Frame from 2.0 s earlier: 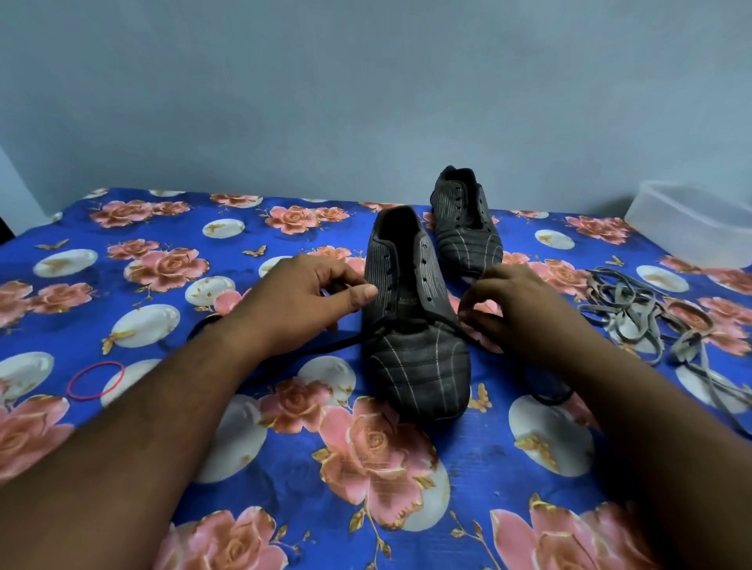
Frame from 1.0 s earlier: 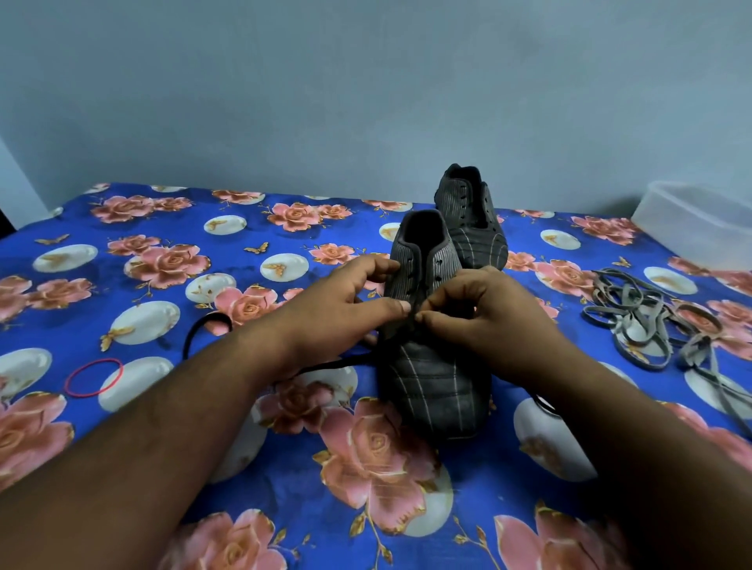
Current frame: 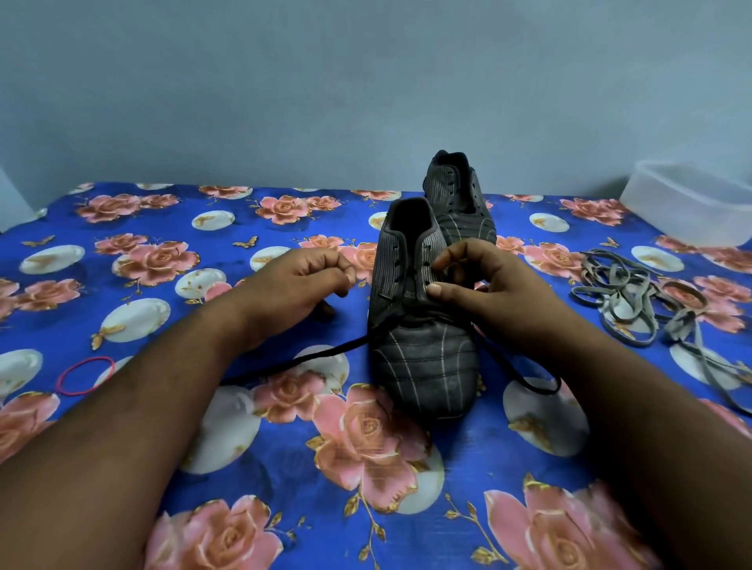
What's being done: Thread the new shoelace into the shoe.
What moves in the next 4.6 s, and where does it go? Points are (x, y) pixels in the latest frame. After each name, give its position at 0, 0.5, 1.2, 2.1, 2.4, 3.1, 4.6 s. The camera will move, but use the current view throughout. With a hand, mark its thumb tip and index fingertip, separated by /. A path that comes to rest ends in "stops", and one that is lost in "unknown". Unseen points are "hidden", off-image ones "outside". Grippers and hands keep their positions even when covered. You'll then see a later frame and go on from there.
black shoelace: (394, 313) (388, 311) (389, 311) (387, 310) (388, 312) (356, 296) (376, 300)
left hand: (354, 280)/(355, 288) (376, 295)/(378, 300) (386, 290)/(377, 290) (384, 294)/(375, 298) (380, 297)/(376, 291) (294, 269)/(286, 265) (347, 288)/(349, 293)
right hand: (428, 290)/(436, 272) (427, 292)/(436, 273) (428, 293)/(435, 274) (429, 292)/(434, 273) (430, 293)/(435, 273) (431, 294)/(436, 273) (414, 298)/(412, 304)

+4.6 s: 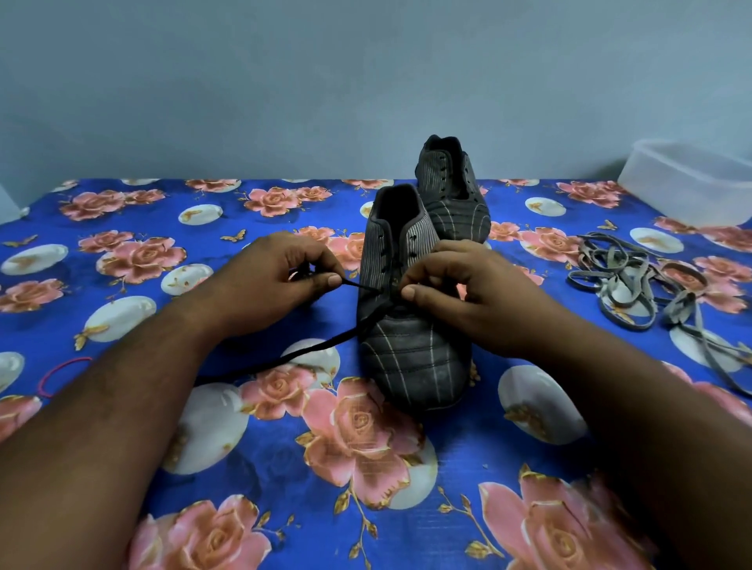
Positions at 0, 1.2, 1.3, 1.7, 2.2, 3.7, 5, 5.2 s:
black shoelace: (367, 291) (365, 293) (368, 295) (374, 302) (361, 290) (386, 291) (485, 266) (484, 278)
left hand: (336, 279)/(338, 285) (363, 252)/(355, 319) (372, 266)/(355, 321) (370, 293)/(355, 299) (326, 277)/(332, 284) (377, 249)/(402, 264) (400, 270)/(381, 309) (397, 276)/(364, 323)
right hand: (405, 287)/(403, 294) (390, 290)/(397, 301) (389, 290)/(396, 302) (394, 295)/(398, 302) (398, 287)/(401, 291) (406, 279)/(402, 278) (622, 195)/(600, 210) (647, 189)/(633, 201)

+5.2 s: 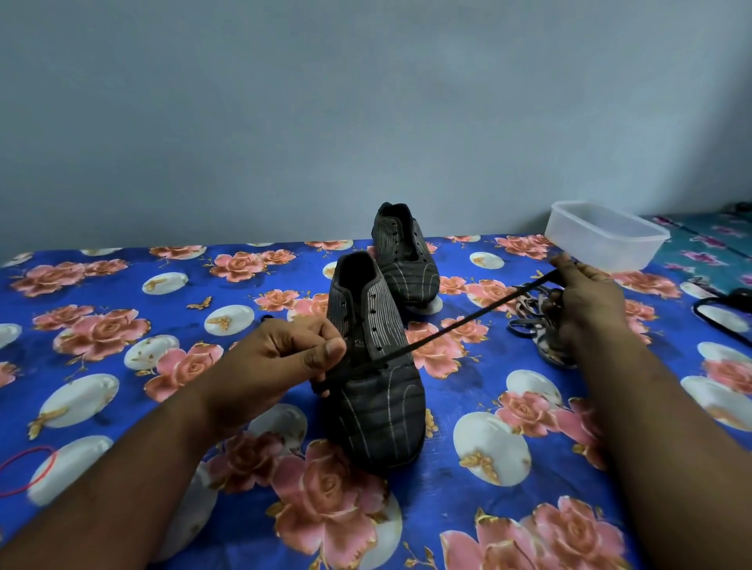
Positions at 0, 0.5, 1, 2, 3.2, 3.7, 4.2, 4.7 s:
black shoelace: (432, 336) (393, 338) (389, 357) (372, 350) (394, 359) stops
left hand: (353, 347)/(326, 391) (352, 314)/(369, 301) (372, 339)/(375, 324) (362, 343)/(362, 350) (371, 340)/(370, 349) (372, 348)/(374, 355) (375, 345)/(377, 345) (343, 346)/(337, 349)
right hand: (558, 250)/(550, 260) (408, 295)/(388, 292) (386, 333)/(394, 319) (383, 331)/(358, 325) (391, 334)/(383, 316) (393, 352)/(391, 335) (394, 339)/(397, 338) (485, 268)/(484, 271)

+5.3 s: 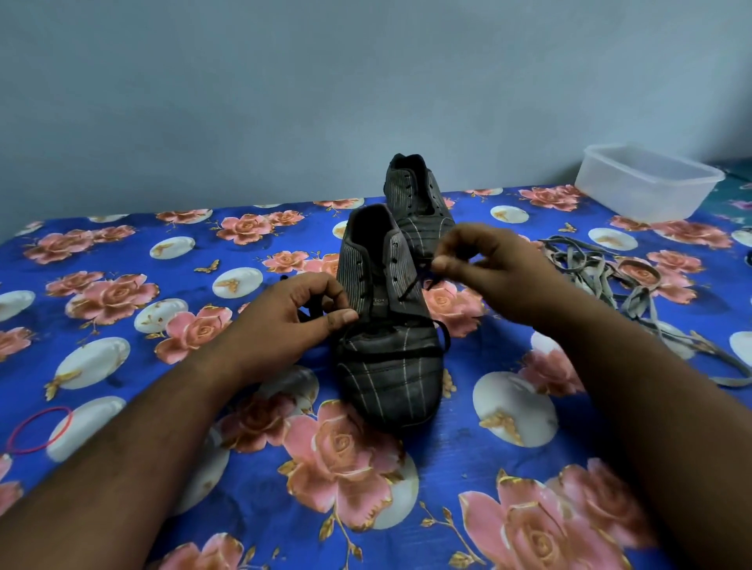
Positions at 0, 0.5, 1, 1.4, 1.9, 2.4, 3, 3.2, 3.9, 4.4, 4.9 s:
black shoelace: (411, 317) (404, 298) (434, 277) (411, 299) (410, 297) (408, 295) (404, 304) (398, 309) stops
left hand: (358, 315)/(346, 315) (354, 311)/(337, 311) (355, 315)/(334, 318) (350, 315)/(336, 319) (343, 318)/(334, 324) (382, 302)/(390, 314) (390, 312)/(395, 312) (386, 302)/(395, 311) (393, 308)/(397, 312) (396, 308)/(394, 316) (393, 310)/(397, 308)
right hand: (435, 265)/(441, 267) (418, 287)/(420, 271) (477, 246)/(484, 249) (423, 292)/(421, 275) (419, 288)/(428, 287) (420, 280)/(426, 279) (407, 285)/(434, 299) (403, 298)/(411, 296) (404, 305)/(409, 300) (403, 293)/(420, 301) (405, 311)/(410, 303)

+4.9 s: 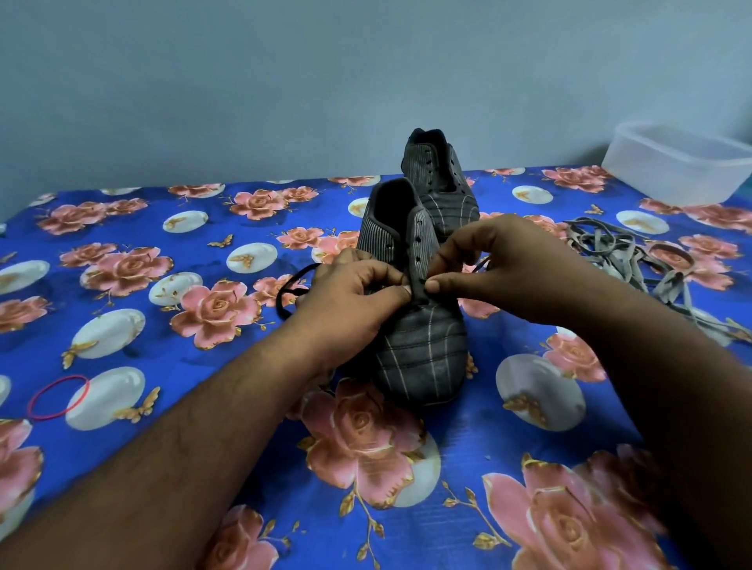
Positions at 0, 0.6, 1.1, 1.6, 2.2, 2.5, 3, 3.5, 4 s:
black shoelace: (421, 291) (423, 288) (420, 285) (430, 271) (426, 272) (425, 274) (425, 274) (422, 274) (465, 276)
left hand: (417, 287)/(420, 285) (414, 286)/(411, 292) (393, 265)/(404, 267) (367, 291)/(349, 301) (374, 273)/(354, 294) (352, 278)/(349, 286) (331, 280)/(332, 286) (321, 283)/(327, 285) (378, 266)/(363, 234)
right hand: (428, 289)/(434, 280) (434, 274)/(436, 270) (431, 276)/(437, 277) (445, 248)/(448, 261) (442, 254)/(446, 262) (446, 256)/(448, 265) (458, 248)/(463, 259) (463, 251)/(464, 264) (536, 235)/(536, 237)

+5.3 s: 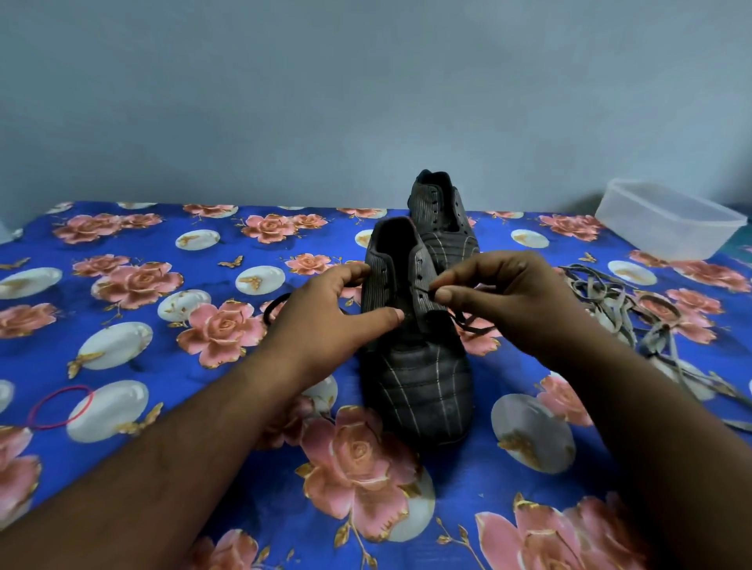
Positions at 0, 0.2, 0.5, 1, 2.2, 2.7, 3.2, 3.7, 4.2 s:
black shoelace: (448, 307) (416, 312) (412, 322) (392, 318) (358, 300) (379, 316) (357, 318) (382, 314) (354, 301)
left hand: (405, 312)/(378, 263) (410, 319)/(383, 263) (412, 321)/(383, 264) (381, 314)/(392, 299) (338, 269)/(335, 268) (370, 308)/(363, 311) (348, 279)/(339, 272) (374, 305)/(368, 302) (318, 276)/(308, 283)
right hand: (443, 297)/(435, 289) (417, 314)/(410, 297) (409, 316)/(406, 318) (400, 310)/(400, 305) (425, 294)/(414, 251) (429, 280)/(411, 251) (434, 286)/(417, 254) (431, 288)/(414, 254) (438, 280)/(418, 256)

